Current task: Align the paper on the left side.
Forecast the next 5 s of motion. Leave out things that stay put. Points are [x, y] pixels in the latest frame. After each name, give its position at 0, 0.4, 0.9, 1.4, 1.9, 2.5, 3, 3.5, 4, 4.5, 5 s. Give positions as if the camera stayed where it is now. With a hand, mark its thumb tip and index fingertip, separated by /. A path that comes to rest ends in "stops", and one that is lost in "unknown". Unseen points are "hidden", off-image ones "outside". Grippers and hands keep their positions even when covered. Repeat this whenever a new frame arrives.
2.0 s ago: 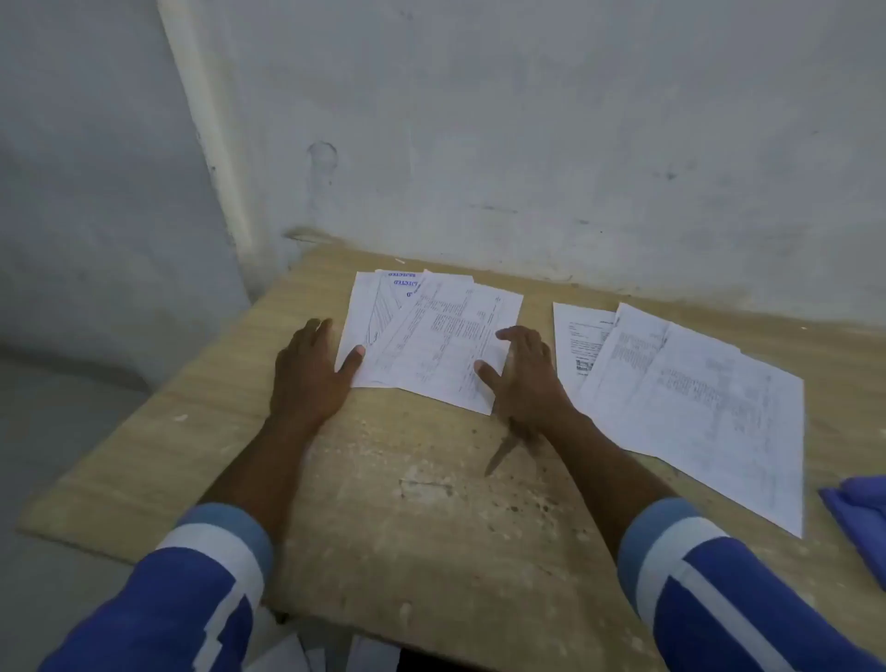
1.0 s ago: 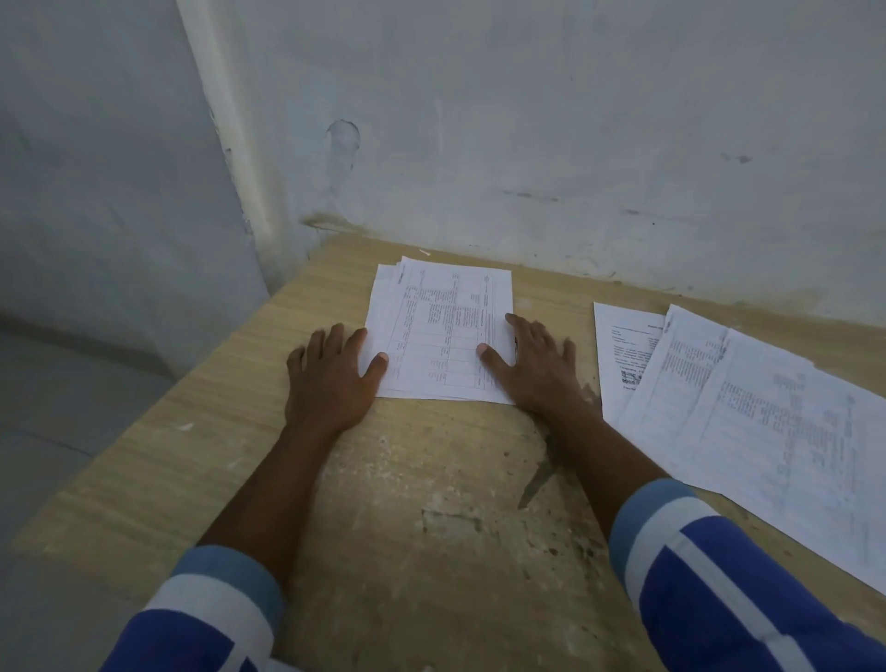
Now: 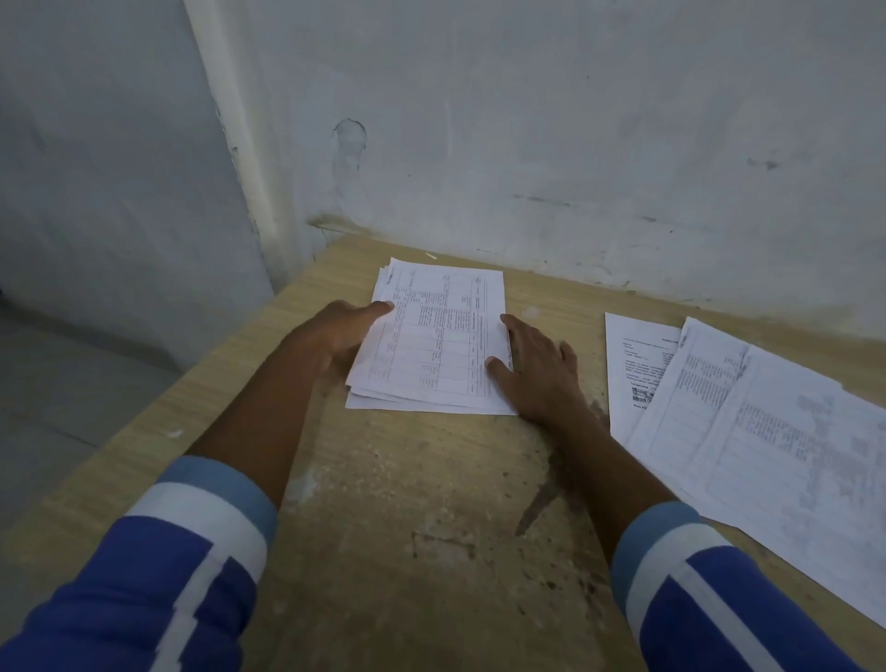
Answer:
stack of printed sheets with a blue-lettered page: [435, 337] [432, 338] [438, 339] [473, 332] [665, 307] [685, 370] [707, 373] [739, 378] [722, 387] [736, 387] [753, 394]
left hand: [391, 302]/[376, 330] [415, 306]/[389, 309] [394, 317]/[384, 317] [420, 321]/[419, 297] [568, 300]/[570, 264] [594, 327]/[600, 307] [602, 321]/[617, 329] [618, 310]/[643, 330] [596, 330]/[634, 329] [610, 344]/[621, 328] [652, 360]/[648, 347]
right hand: [490, 356]/[506, 316] [490, 355]/[506, 315] [494, 358]/[505, 316] [530, 336]/[540, 318] [771, 331]/[767, 323] [794, 398]/[798, 383] [842, 397]/[806, 385] [874, 395]/[851, 382] [849, 417]/[829, 409] [882, 416]/[849, 398] [878, 428]/[848, 413]

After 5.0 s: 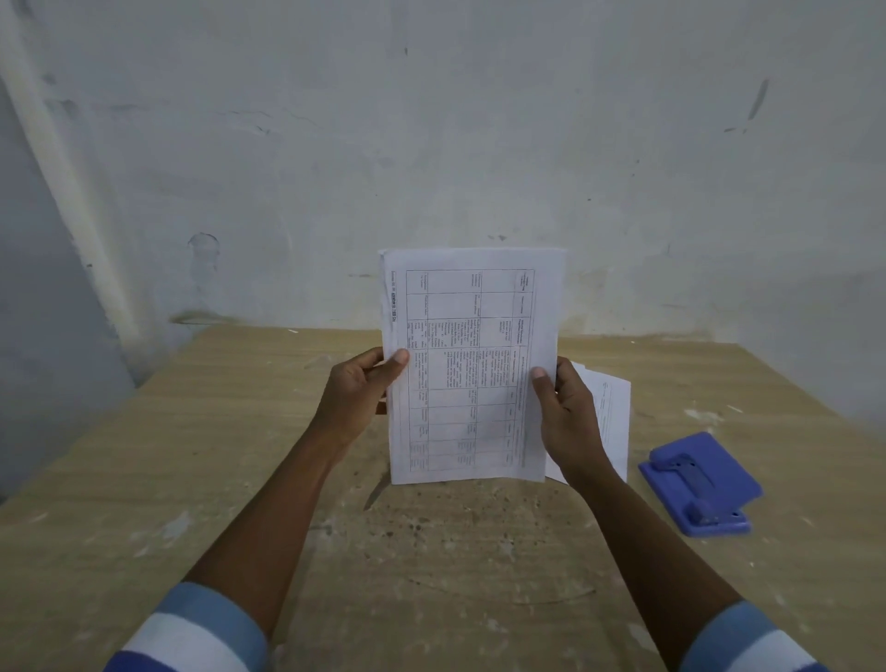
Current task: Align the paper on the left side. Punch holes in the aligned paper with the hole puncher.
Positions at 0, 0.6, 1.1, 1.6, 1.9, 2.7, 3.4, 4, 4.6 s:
stack of printed sheets with a blue-lettered page: [471, 364] [498, 416] [530, 422] [557, 467] [589, 477] [615, 487] [614, 489] stops
left hand: [403, 353]/[410, 350] [465, 401]/[460, 388] [499, 416]/[487, 407] [528, 469]/[520, 450] [564, 481]/[554, 462] [594, 481]/[579, 463] stops
right hand: [536, 369]/[526, 366] [565, 402]/[556, 402] [594, 411]/[586, 409] [689, 430]/[682, 426] [682, 443]/[672, 432] [675, 442]/[677, 445] [679, 446]/[671, 445] [688, 443]/[670, 442] [672, 445]/[661, 439]

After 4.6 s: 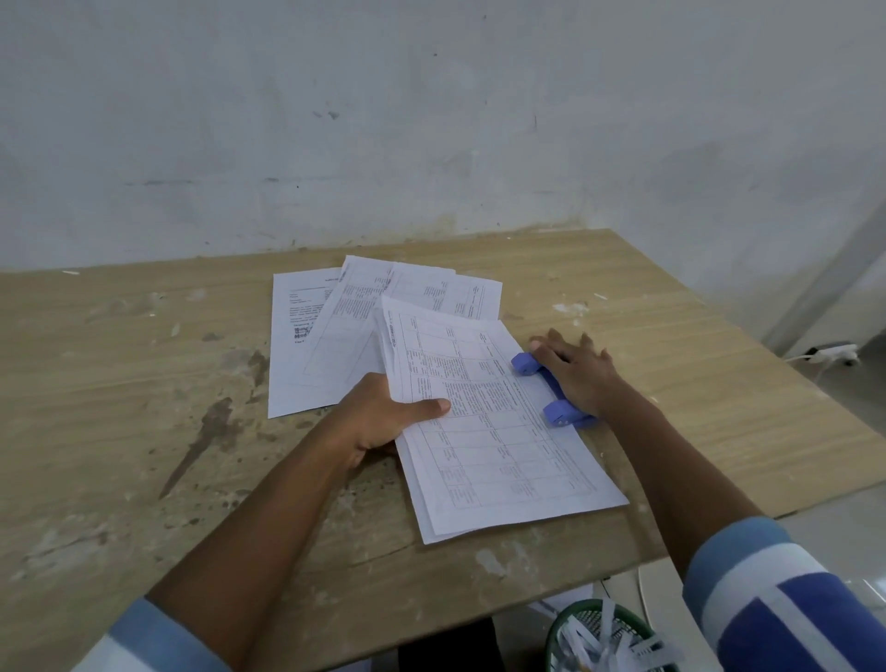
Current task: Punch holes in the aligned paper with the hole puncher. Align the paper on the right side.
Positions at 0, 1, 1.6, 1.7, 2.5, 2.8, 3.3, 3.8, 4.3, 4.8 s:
stack of printed sheets with a blue-lettered page: [476, 409] [411, 394] [247, 407] [199, 399] [15, 431] [10, 423] stops
stack of black-and-white printed sheets: [360, 321] [360, 321] [360, 321] [360, 321] [360, 321] [360, 321] [360, 321] [355, 329] [342, 328] [328, 328]
left hand: [447, 403]/[437, 381] [374, 396]/[370, 368] [50, 424]/[62, 424] outside outside outside [283, 360]/[264, 330] [302, 346]/[255, 318] [300, 338]/[266, 318] [300, 359]/[275, 312]
right hand: [535, 345]/[529, 339] [549, 326]/[545, 339] [315, 377]/[323, 398] [270, 374]/[278, 391] [94, 396]/[142, 349] [123, 367]/[156, 357] [381, 350]/[391, 341] [424, 346]/[449, 327] [400, 337]/[432, 306] [404, 330]/[426, 301]

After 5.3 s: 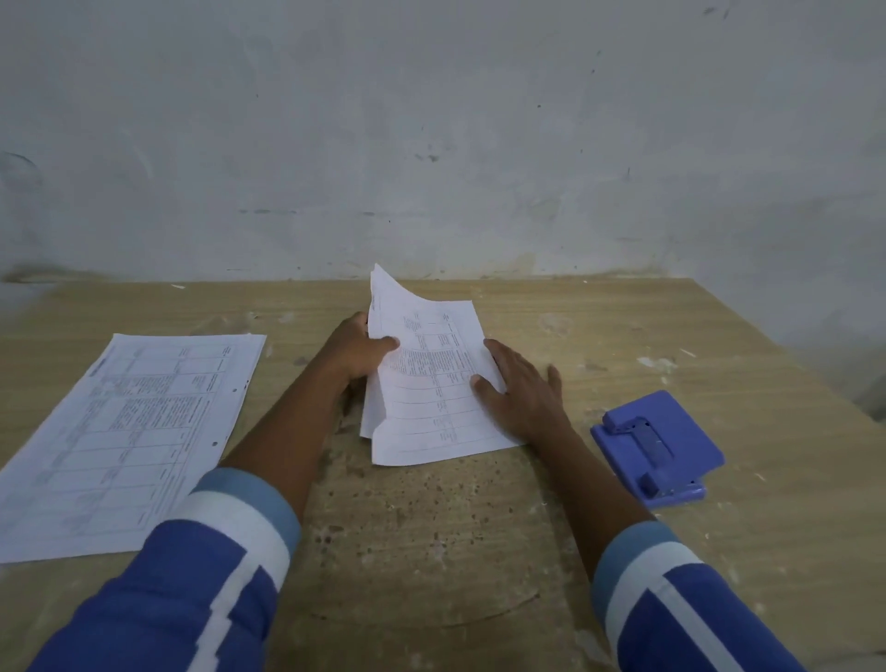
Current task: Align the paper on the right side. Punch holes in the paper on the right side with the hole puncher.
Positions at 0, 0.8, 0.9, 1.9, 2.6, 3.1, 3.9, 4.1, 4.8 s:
stack of black-and-white printed sheets: [433, 374] [449, 299] [460, 276] [464, 307] [463, 305] [474, 334] [524, 449] [552, 460] [576, 470]
left hand: [396, 339]/[382, 321] [390, 277]/[383, 253] [386, 255]/[380, 243] [401, 305]/[390, 273] [405, 321]/[394, 287] [434, 328]/[427, 329] [490, 451]/[484, 432] [521, 462]/[511, 443] [543, 466]/[536, 447]
right hand: [478, 374]/[488, 340] [525, 267]/[523, 272] [539, 257]/[537, 263] [531, 308]/[534, 310] [527, 321]/[528, 326] [546, 323]/[540, 325] [646, 400]/[639, 397] [639, 406]/[625, 398] [631, 404]/[623, 407]

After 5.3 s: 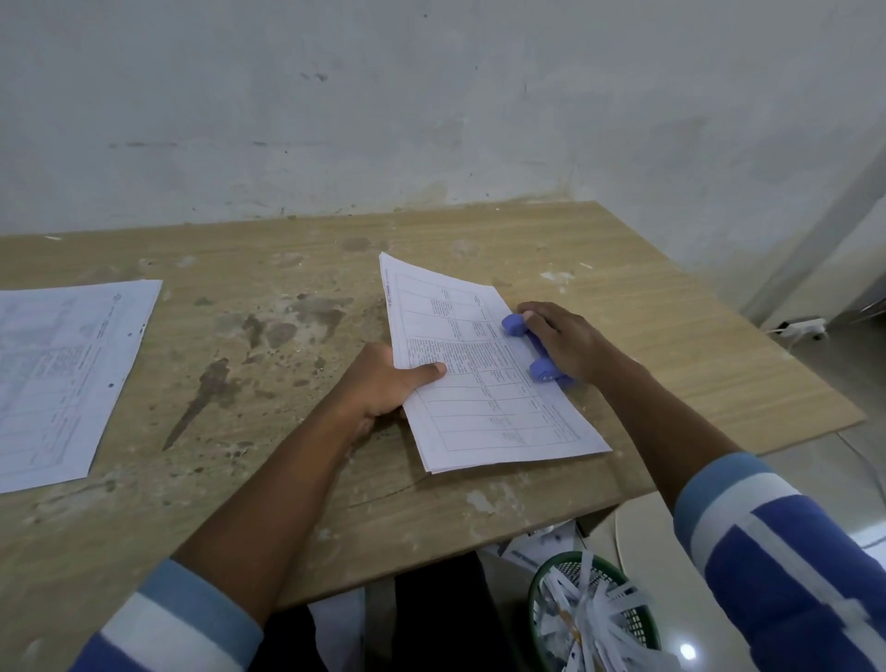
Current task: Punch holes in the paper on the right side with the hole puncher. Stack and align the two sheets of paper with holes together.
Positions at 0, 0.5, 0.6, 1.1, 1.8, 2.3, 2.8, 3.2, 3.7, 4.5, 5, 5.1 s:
stack of printed sheets with a blue-lettered page: [50, 374] [50, 374] [50, 374] [50, 374] [50, 374] [50, 374] [50, 374] [50, 374] [95, 392] [101, 387] [111, 363] [128, 345]
stack of black-and-white printed sheets: [475, 366] [476, 365] [476, 367] [475, 368] [462, 371] [347, 355] [119, 343] [27, 362] [23, 384] [31, 386] [38, 364] [57, 345]
blue hole puncher: [541, 348] [540, 349] [541, 349] [538, 349] [539, 350] [564, 341] stops
left hand: [443, 363]/[438, 352] [443, 364]/[439, 353] [442, 366]/[440, 355] [442, 367]/[440, 356] [428, 371]/[425, 355] [305, 359]/[307, 348] outside outside outside outside outside outside
right hand: [528, 315]/[521, 327] [535, 319]/[514, 326] [535, 311]/[517, 318] [534, 325]/[519, 329] [504, 323]/[518, 302] [419, 325]/[417, 338] [214, 322]/[217, 332] [124, 332]/[123, 343] [113, 342]/[129, 345] [95, 353]/[118, 329] [138, 307]/[183, 285] [158, 297]/[200, 294]

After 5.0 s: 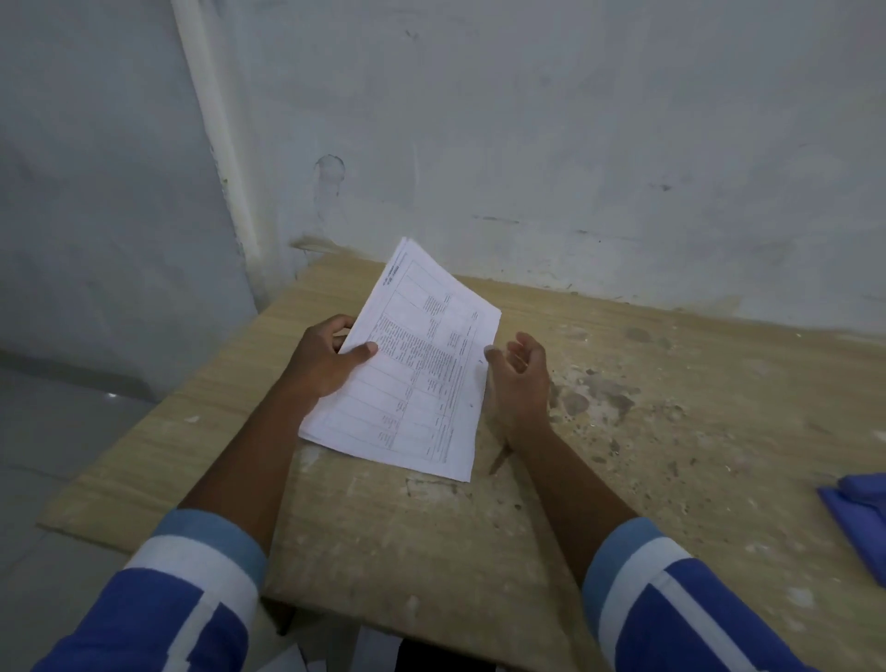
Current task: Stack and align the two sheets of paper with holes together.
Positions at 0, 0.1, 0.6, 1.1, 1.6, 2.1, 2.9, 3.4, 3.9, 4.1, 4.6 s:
stack of printed sheets with a blue-lettered page: [413, 369] [429, 359] [553, 288] [551, 306] [517, 287] [526, 291] [542, 292] [540, 279] [526, 311] [528, 320] [539, 328]
stack of black-and-white printed sheets: [415, 366] [433, 357] [576, 288] [569, 307] [527, 286] [532, 289] [553, 290] [552, 279] [538, 314] [539, 324] [550, 333]
left hand: [376, 344]/[367, 328] [390, 339]/[382, 326] [495, 304]/[498, 288] [488, 350]/[482, 333] [452, 340]/[443, 322] [451, 350]/[446, 331] [458, 326]/[447, 316] [473, 312]/[457, 309] [449, 319]/[437, 303] [454, 327]/[438, 302] [458, 341]/[448, 314]
right hand: [490, 346]/[516, 335] [506, 342]/[520, 345] [661, 276]/[658, 290] [629, 347]/[630, 353] [586, 334]/[583, 341] [581, 355]/[579, 331] [582, 351]/[581, 333] [577, 351]/[579, 337] [641, 325]/[647, 316] [638, 346]/[646, 355] [636, 362]/[654, 335]

